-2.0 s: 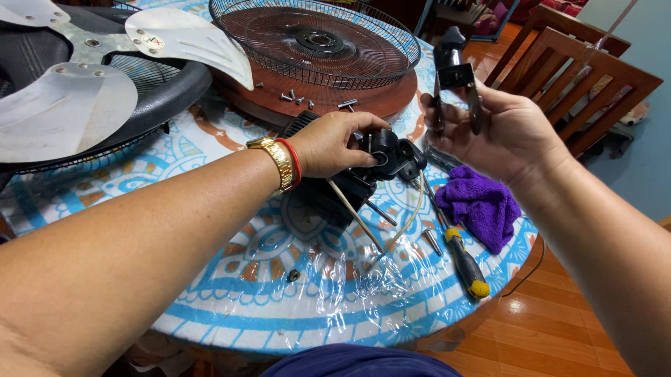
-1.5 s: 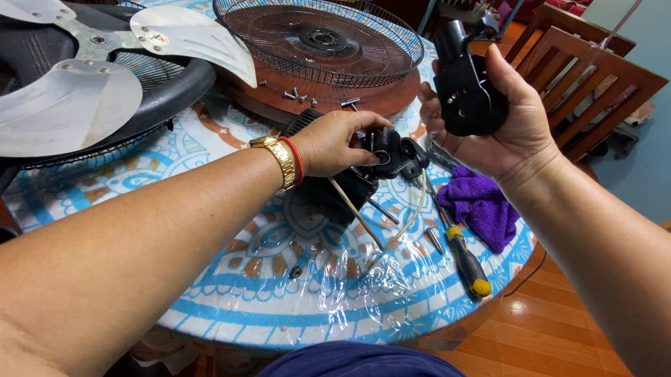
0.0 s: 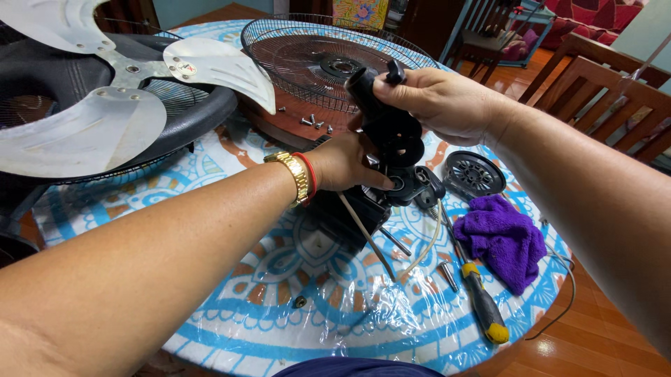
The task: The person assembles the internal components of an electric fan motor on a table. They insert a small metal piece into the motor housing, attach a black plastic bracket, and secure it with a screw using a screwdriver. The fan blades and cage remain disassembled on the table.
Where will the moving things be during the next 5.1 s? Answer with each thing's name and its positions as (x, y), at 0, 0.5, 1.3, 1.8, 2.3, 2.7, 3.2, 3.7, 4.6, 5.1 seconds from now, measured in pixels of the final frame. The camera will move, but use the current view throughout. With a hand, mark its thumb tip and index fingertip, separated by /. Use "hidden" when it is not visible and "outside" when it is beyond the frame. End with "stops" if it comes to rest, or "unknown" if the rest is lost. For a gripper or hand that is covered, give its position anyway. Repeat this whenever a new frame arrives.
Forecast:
black forked bracket with tube and knob: (386, 120) (389, 128) (397, 169) (465, 138) (482, 169) (466, 232) (504, 241) (594, 180) (524, 169) (515, 182)
black fan motor with cord: (346, 203) (346, 201) (347, 206) (348, 203) (343, 212) (343, 216) (343, 218) (348, 213) stops
left hand: (387, 189)/(384, 165) (386, 187)/(391, 169) (385, 201)/(392, 177) (387, 193)/(406, 162) (375, 216)/(392, 178) (372, 219)/(389, 182) (374, 218)/(392, 182) (388, 198)/(406, 165) stops
right hand: (382, 87)/(368, 108) (385, 99)/(375, 113) (394, 149)/(389, 145) (493, 115)/(474, 127) (508, 146)/(504, 144) (467, 272)/(464, 261) (462, 249)/(523, 218) (621, 165)/(606, 184) (531, 185)/(546, 162) (545, 175)/(515, 192)

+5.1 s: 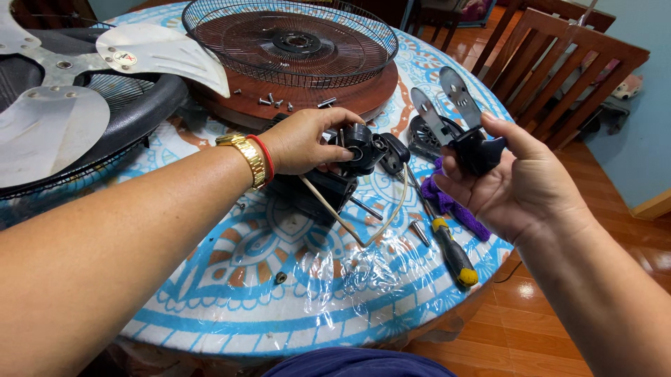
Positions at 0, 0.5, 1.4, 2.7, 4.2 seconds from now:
black forked bracket with tube and knob: (461, 128) (453, 140) (435, 105) (394, 88) (409, 115)
right hand: (484, 116)/(465, 139) (479, 121)/(445, 141) (460, 48)/(446, 91) (392, 9)/(410, 68) (433, 139)/(431, 112)

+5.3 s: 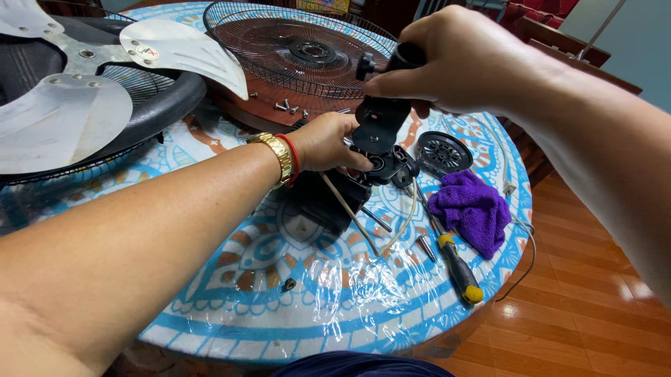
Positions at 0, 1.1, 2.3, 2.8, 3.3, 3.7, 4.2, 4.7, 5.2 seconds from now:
black forked bracket with tube and knob: (388, 99) (374, 115) (379, 116) (383, 115) (385, 117) (371, 119) (362, 129) (340, 148) (321, 180)
left hand: (370, 169)/(373, 150) (367, 173)/(373, 144) (370, 173)/(375, 153) (374, 177)/(381, 151) (375, 166)/(383, 144) (370, 172)/(377, 150) (364, 185)/(366, 158) (353, 200)/(351, 175) (348, 217)/(354, 178)
right hand: (377, 90)/(404, 80) (359, 99)/(388, 92) (356, 95)/(385, 80) (363, 72)/(377, 86) (366, 79)/(382, 80) (385, 168)/(376, 92) (379, 177)/(387, 126) (369, 189)/(375, 148) (360, 212)/(363, 169)

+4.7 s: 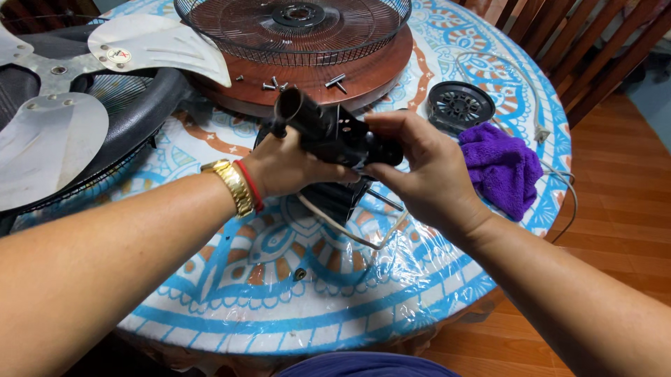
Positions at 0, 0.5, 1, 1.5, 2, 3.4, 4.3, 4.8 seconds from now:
black forked bracket with tube and knob: (325, 128) (306, 169) (306, 162) (262, 139) (323, 80) (358, 144) (345, 63) (361, 62)
black fan motor with cord: (318, 183) (306, 184) (307, 186) (324, 187) (323, 176) (330, 175) (325, 165) (325, 161)
left hand: (350, 183)/(346, 155) (343, 205)/(344, 161) (350, 204)/(349, 153) (327, 172)/(324, 139) (367, 122)/(357, 105) (355, 154)/(369, 108) (365, 114)/(357, 84) (367, 114)/(362, 89)
right hand: (361, 171)/(363, 123) (355, 198)/(350, 151) (359, 195)/(366, 140) (376, 169)/(387, 118) (382, 125)/(392, 80) (377, 136)/(388, 87) (379, 139)/(391, 92) (378, 141)/(387, 103)

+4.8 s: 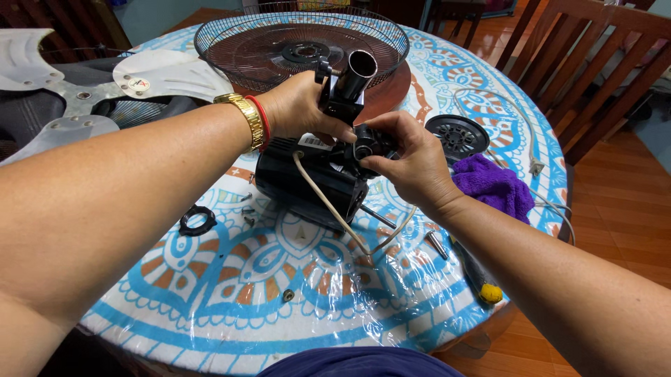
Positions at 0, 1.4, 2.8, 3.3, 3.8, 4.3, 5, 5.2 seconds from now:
black forked bracket with tube and knob: (344, 94) (338, 105) (310, 130) (318, 137) (322, 136) stops
black fan motor with cord: (312, 182) (312, 185) (327, 194) (327, 197) (328, 202) (327, 199) (328, 196) (328, 193)
left hand: (350, 140)/(347, 118) (346, 147)/(347, 128) (342, 147)/(327, 129) (352, 155)/(334, 134) (349, 165)/(336, 137) (343, 167)/(330, 125) (319, 152)/(303, 129) (319, 146)/(303, 127)
right hand: (362, 164)/(368, 130) (360, 175)/(358, 138) (362, 172)/(372, 121) (364, 165)/(371, 123) (362, 170)/(369, 127) (361, 169)/(368, 124) (361, 169)/(359, 116) (361, 167)/(359, 115)

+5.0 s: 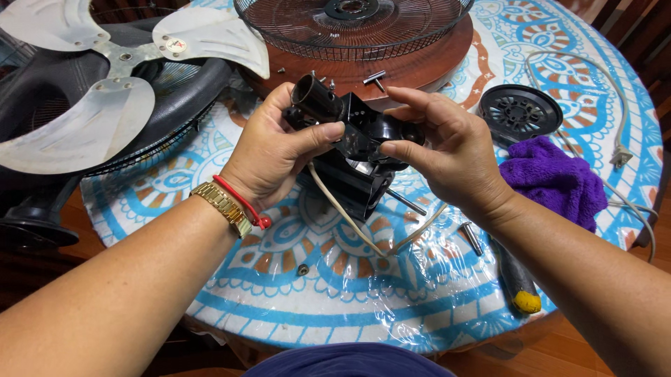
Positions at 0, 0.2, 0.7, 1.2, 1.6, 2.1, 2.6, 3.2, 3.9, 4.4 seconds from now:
black forked bracket with tube and knob: (341, 117) (344, 113) (351, 109) (356, 108) (359, 116) (362, 111) (363, 109) (361, 118) (360, 127) (371, 124)
black fan motor with cord: (344, 180) (344, 177) (344, 176) (343, 175) (342, 181) (344, 176) (337, 175) (338, 178) (330, 182) (324, 174)
left hand: (337, 129)/(322, 102) (337, 123)/(321, 99) (351, 129)/(341, 93) (357, 124)/(358, 84) (361, 135)/(363, 96) (368, 139)/(379, 90) (372, 150)/(382, 107) (371, 157)/(380, 114) (356, 170)/(366, 126) (360, 144)/(379, 114)
right hand: (385, 152)/(388, 88) (384, 150)/(388, 88) (383, 149)/(390, 85) (390, 141)/(406, 71) (395, 155)/(415, 75) (397, 151)/(406, 82) (400, 148)/(406, 84) (392, 157)/(393, 100) (395, 161)/(390, 118) (397, 151)/(392, 109)

